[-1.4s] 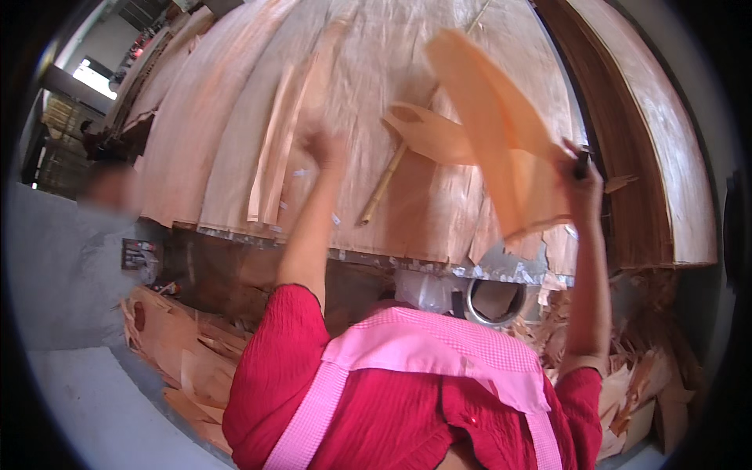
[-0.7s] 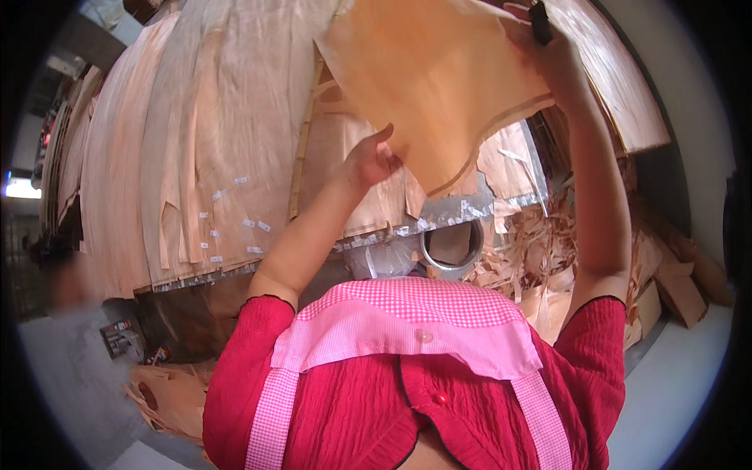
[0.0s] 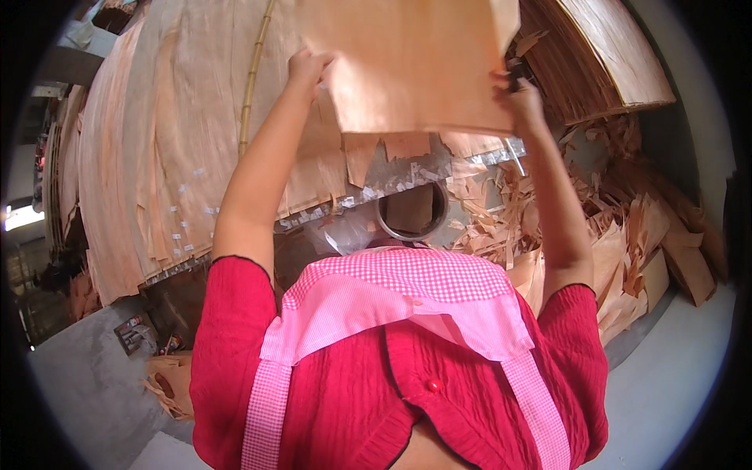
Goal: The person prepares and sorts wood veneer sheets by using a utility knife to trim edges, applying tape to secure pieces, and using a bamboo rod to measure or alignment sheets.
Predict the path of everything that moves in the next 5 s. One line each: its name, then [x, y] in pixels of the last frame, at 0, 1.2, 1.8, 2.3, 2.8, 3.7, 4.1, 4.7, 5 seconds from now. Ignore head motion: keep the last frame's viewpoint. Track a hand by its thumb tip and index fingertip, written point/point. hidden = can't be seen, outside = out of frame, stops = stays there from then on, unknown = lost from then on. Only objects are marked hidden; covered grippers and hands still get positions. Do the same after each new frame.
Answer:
black utility knife: [515, 78] [472, 115] [377, 125] [352, 86] [335, 134] [358, 73] [392, 78] [502, 172] [461, 67]
loose orange veneer sheet: [417, 59] [368, 96] [369, 74] [365, 83] [365, 83] [365, 83] [365, 83] [365, 83] [364, 61]
left hand: [333, 57]/[330, 50] [316, 126]/[308, 102] [333, 128]/[346, 119] [353, 60]/[360, 51] [352, 90]/[363, 60] [349, 95]/[360, 52] [382, 98]/[385, 64] [381, 103]/[382, 73] [378, 104]/[375, 95]
right hand: [496, 87]/[494, 76] [467, 122]/[467, 110] [370, 127]/[372, 129] [345, 90]/[358, 88] [332, 150]/[345, 136] [359, 80]/[360, 70] [391, 84]/[392, 76] [500, 183]/[513, 158] [455, 76]/[470, 80]

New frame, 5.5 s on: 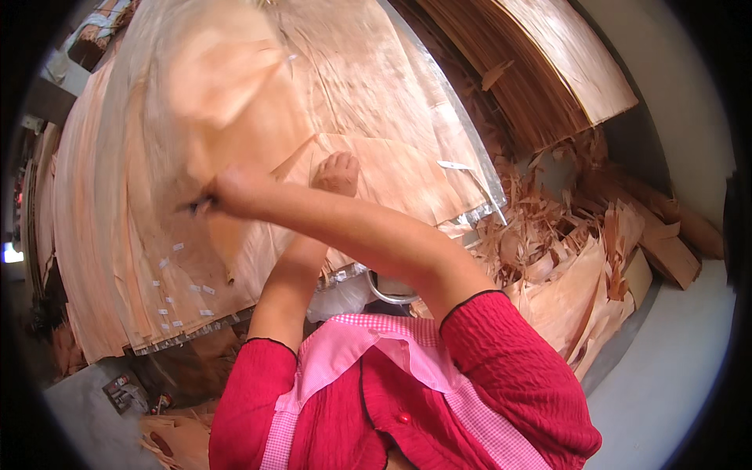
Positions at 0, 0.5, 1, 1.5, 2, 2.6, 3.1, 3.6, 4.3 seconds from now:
black utility knife: [204, 204] [458, 152] [520, 170] [339, 116] [327, 114] [459, 109] [406, 133] [461, 182] [431, 176]
loose orange veneer sheet: [241, 106] [247, 139] stops
white tape strip: [476, 180] [445, 160] [504, 181] [366, 136] [348, 125] [450, 126] [441, 168] [487, 217] [426, 201]
left hand: [358, 169]/[353, 162] [353, 169]/[352, 163] [359, 162]/[348, 146] [328, 151]/[297, 138] [323, 152]/[314, 141] [373, 165]/[371, 153] [394, 166]/[387, 147] [463, 226]/[452, 194] [354, 204]/[337, 186]
right hand: [214, 206]/[212, 197] [456, 166]/[467, 164] [506, 172]/[506, 167] [342, 135]/[349, 135] [336, 132]/[351, 128] [445, 123]/[443, 129] [405, 149]/[408, 151] [457, 199]/[465, 206] [427, 195]/[431, 196]

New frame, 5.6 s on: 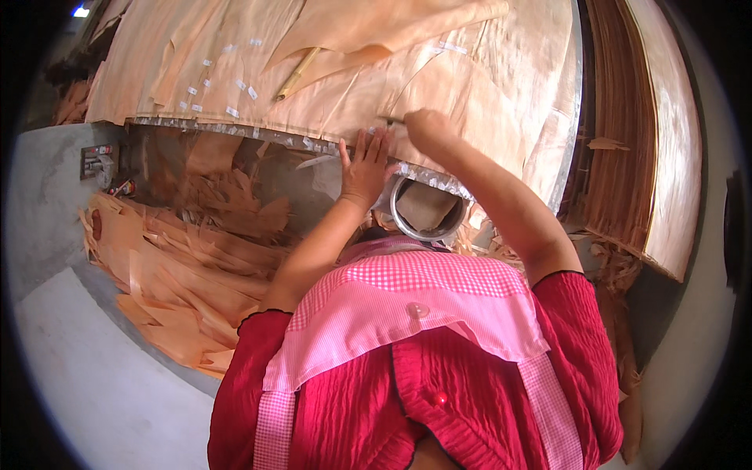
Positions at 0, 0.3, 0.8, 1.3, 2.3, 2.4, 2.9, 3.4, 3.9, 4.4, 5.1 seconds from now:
black utility knife: [396, 121] [430, 82] [426, 64] [372, 118] [549, 199] [548, 193] [574, 163] [582, 184] [602, 176] [592, 187] [556, 190]
large pale veneer sheet: [423, 49] [423, 49] [423, 49] [423, 49] [423, 49] [495, 49] [491, 48] [495, 48] [493, 52] [489, 52] [474, 49]
rounded veneer patch: [435, 106] [435, 106] [435, 106] [435, 106] [435, 106] [435, 106] [450, 113] [460, 118] [464, 106] [462, 112] [442, 116]
narrow veneer scrap: hidden hidden hidden hidden hidden hidden [539, 183] [514, 204] [505, 197] stops
small veneer scrap: hidden hidden hidden hidden hidden hidden hidden hidden [438, 157] [398, 232] hidden
left hand: [396, 164]/[389, 134] [403, 106]/[400, 87] [383, 107]/[387, 95] [370, 158]/[368, 151] [492, 224]/[503, 217] [491, 216]/[499, 204] [503, 215]/[508, 199] [478, 226]/[485, 207] [459, 199]/[463, 174] [436, 250]/[428, 237] [500, 203]/[506, 179]
right hand: [413, 126]/[416, 127] [416, 90]/[419, 97] [422, 89]/[431, 87] [372, 134]/[383, 128] [535, 192]/[535, 193] [538, 186]/[535, 184] [568, 155]/[556, 154] [579, 166]/[567, 164] [603, 162]/[588, 156] [592, 172]/[580, 167] [545, 190]/[542, 193]

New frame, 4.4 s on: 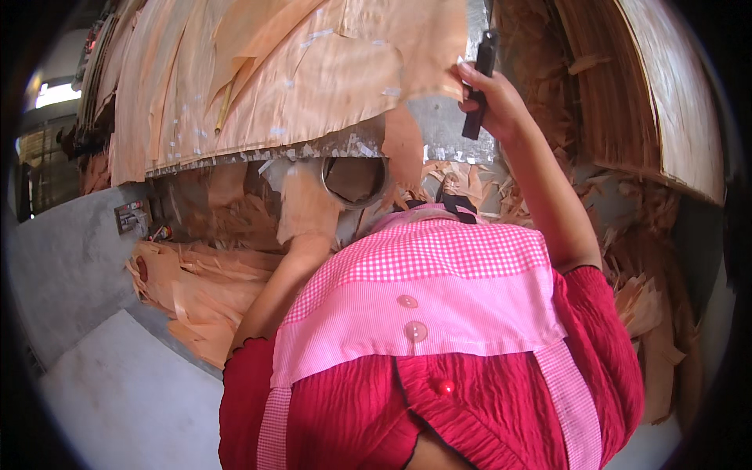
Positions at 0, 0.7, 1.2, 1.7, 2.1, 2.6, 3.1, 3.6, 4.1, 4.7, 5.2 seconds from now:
black utility knife: [479, 85] [487, 116] [496, 108] [471, 129] [482, 136] [505, 134] [502, 109] [540, 151] [389, 135] [276, 64] [427, 97]
loose orange veneer sheet: [253, 33] [253, 33] [253, 33] [253, 33] [253, 33] [253, 33] [253, 33] [260, 21] [255, 39] [199, 77] [244, 63]
large pale veneer sheet: [347, 21] [351, 24] [339, 29] [338, 25] [350, 21] outside stops
rounded veneer patch: [335, 85] [349, 93] [321, 87] [305, 92] [350, 90] [341, 93] stops
left hand: [349, 214]/[343, 204] [414, 151]/[407, 124] [366, 82]/[366, 79] [336, 76]/[340, 70] [416, 147]/[416, 126] [425, 182]/[433, 167] [343, 192]/[344, 183] [262, 80]/[256, 66] [288, 77]/[297, 57] [180, 112]/[181, 101] [203, 96]/[199, 92]
right hand: [461, 68]/[454, 71] [470, 120]/[473, 125] [480, 88]/[472, 93] [457, 121]/[451, 118] [472, 125]/[468, 122] [490, 127]/[487, 129] [491, 122]/[494, 123] [521, 130]/[527, 128] [385, 92]/[381, 97] [281, 65]/[281, 51] [402, 87]/[411, 86]

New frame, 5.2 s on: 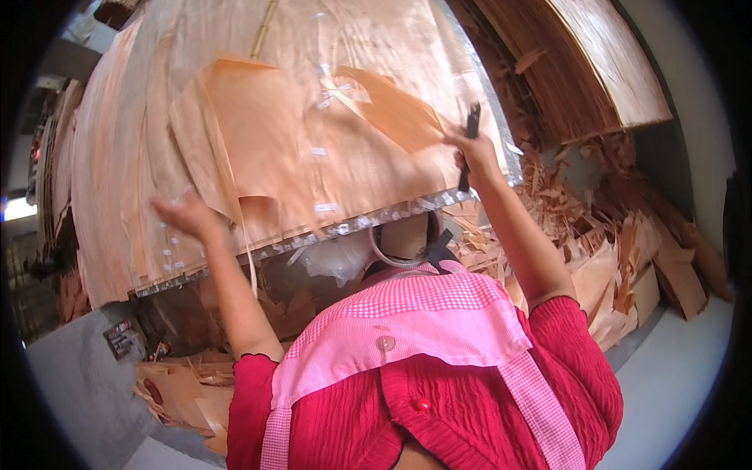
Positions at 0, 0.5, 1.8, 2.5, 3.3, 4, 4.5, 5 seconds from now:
black utility knife: [470, 139] [470, 176] [484, 164] [483, 166] [480, 147] [467, 158] [474, 157] [518, 140]
loose orange veneer sheet: [253, 135] [306, 135] stops
pointed veneer offcut: [394, 108] [426, 125] [337, 149] stops
left hand: [201, 184]/[193, 181] [421, 141]/[421, 114] [441, 158]/[445, 141] [445, 165]/[457, 148] stops
right hand: [446, 134]/[448, 131] [458, 176]/[461, 171] [467, 164]/[468, 169] [466, 164]/[466, 168] [468, 167]/[472, 170] [477, 168]/[478, 162] [470, 172]/[478, 166] [512, 151]/[513, 148]

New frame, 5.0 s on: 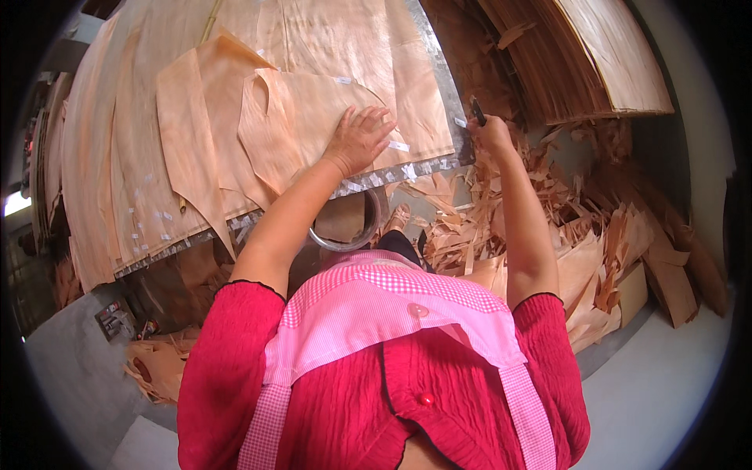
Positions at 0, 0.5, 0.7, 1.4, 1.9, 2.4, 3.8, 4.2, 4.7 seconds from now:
black utility knife: [478, 114] [417, 123] [413, 119] [435, 129] [307, 117] [311, 209] [196, 158] [206, 225] [202, 245]
loose orange veneer sheet: [217, 127] [217, 127] [217, 127] [202, 132] [187, 135] [139, 196] [169, 349] [273, 445] hidden
bamboo rod: [211, 21] [211, 21] [211, 21] [211, 21] [211, 21] [211, 21] [183, 57] [160, 121] [134, 135]
pointed veneer offcut: [268, 132] [268, 132] [268, 132] [265, 135] [263, 138] [231, 164] [174, 272] hidden hidden
left hand: [385, 141]/[393, 122] [386, 141]/[391, 122] [385, 142]/[391, 122] [276, 104]/[232, 102] [168, 179]/[162, 179] [117, 224]/[113, 222] [187, 385]/[185, 385] [257, 437]/[259, 438] [128, 271]/[129, 275]
right hand: [470, 126]/[473, 123] [398, 125]/[396, 129] [400, 127]/[401, 135] [416, 130]/[416, 131] [291, 136]/[297, 123] [294, 212]/[299, 203] [196, 169]/[200, 168] [201, 234]/[202, 223] [198, 253]/[202, 239]

